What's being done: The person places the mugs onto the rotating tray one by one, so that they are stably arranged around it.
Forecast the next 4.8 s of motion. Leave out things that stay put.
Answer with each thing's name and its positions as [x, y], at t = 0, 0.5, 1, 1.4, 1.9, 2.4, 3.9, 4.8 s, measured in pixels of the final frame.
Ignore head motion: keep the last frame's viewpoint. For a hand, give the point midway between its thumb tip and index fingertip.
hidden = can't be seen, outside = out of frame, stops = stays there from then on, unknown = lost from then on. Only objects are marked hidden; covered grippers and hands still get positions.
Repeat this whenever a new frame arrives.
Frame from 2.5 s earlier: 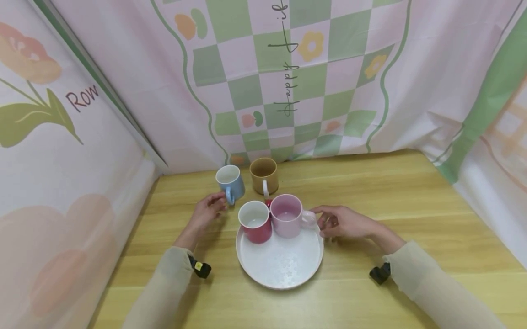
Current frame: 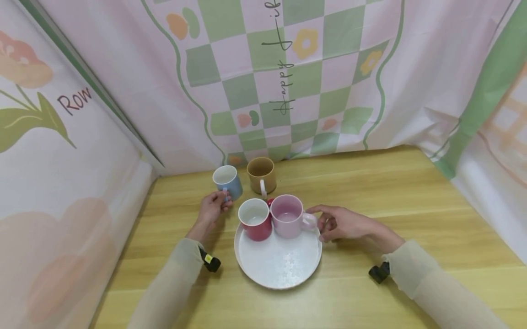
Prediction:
light blue mug: [227, 183] [225, 185] [216, 189] [216, 192] [216, 195] [216, 197] [225, 204] [253, 216]
left hand: [239, 193] [234, 196] [225, 202] [224, 205] [224, 209] [223, 212] [230, 226] [255, 242]

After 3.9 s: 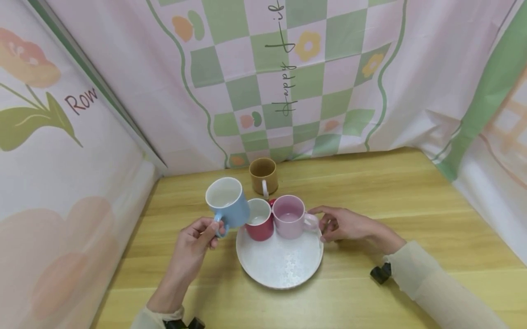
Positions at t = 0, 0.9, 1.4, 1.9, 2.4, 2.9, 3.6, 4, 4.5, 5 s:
light blue mug: [227, 203] [255, 215] [271, 223] [285, 233] [295, 242] [300, 248] stops
left hand: [232, 225] [256, 241] [271, 250] [283, 262] [291, 269] [296, 272] [301, 271] stops

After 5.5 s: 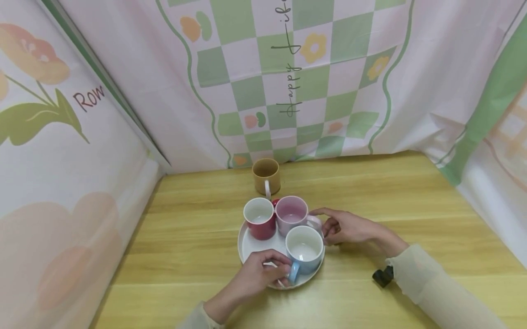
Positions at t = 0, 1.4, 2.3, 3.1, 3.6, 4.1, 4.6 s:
left hand: [302, 267] [257, 226] [249, 204] [261, 193] [268, 192] [274, 190] [275, 191]

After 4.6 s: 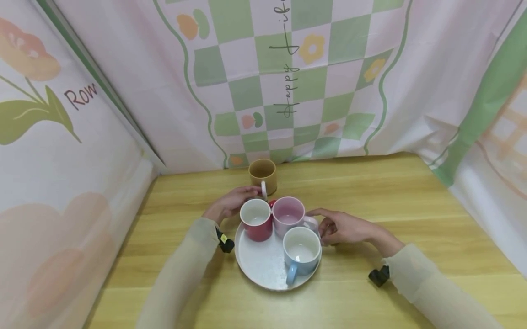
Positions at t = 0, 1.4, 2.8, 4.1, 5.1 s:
mustard brown mug with white handle: [263, 176] [259, 177] [258, 177] [240, 180] [230, 181]
left hand: [272, 192] [266, 187] [265, 186] [245, 189] [234, 194]

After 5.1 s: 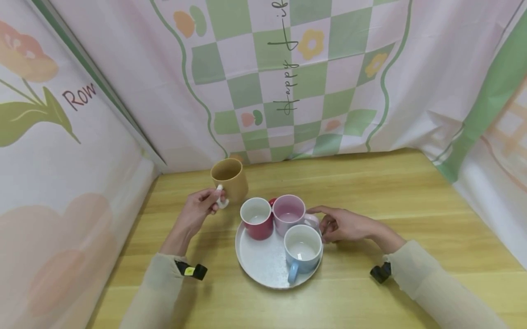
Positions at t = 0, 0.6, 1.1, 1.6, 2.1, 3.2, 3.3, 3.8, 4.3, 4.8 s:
mustard brown mug with white handle: [230, 180] [227, 185] [226, 191] [232, 201] [242, 213] [264, 243] [264, 244] [265, 246] stops
left hand: [235, 193] [230, 200] [229, 210] [232, 223] [237, 238] [252, 264] [252, 264] [253, 263] [256, 261] [256, 257]

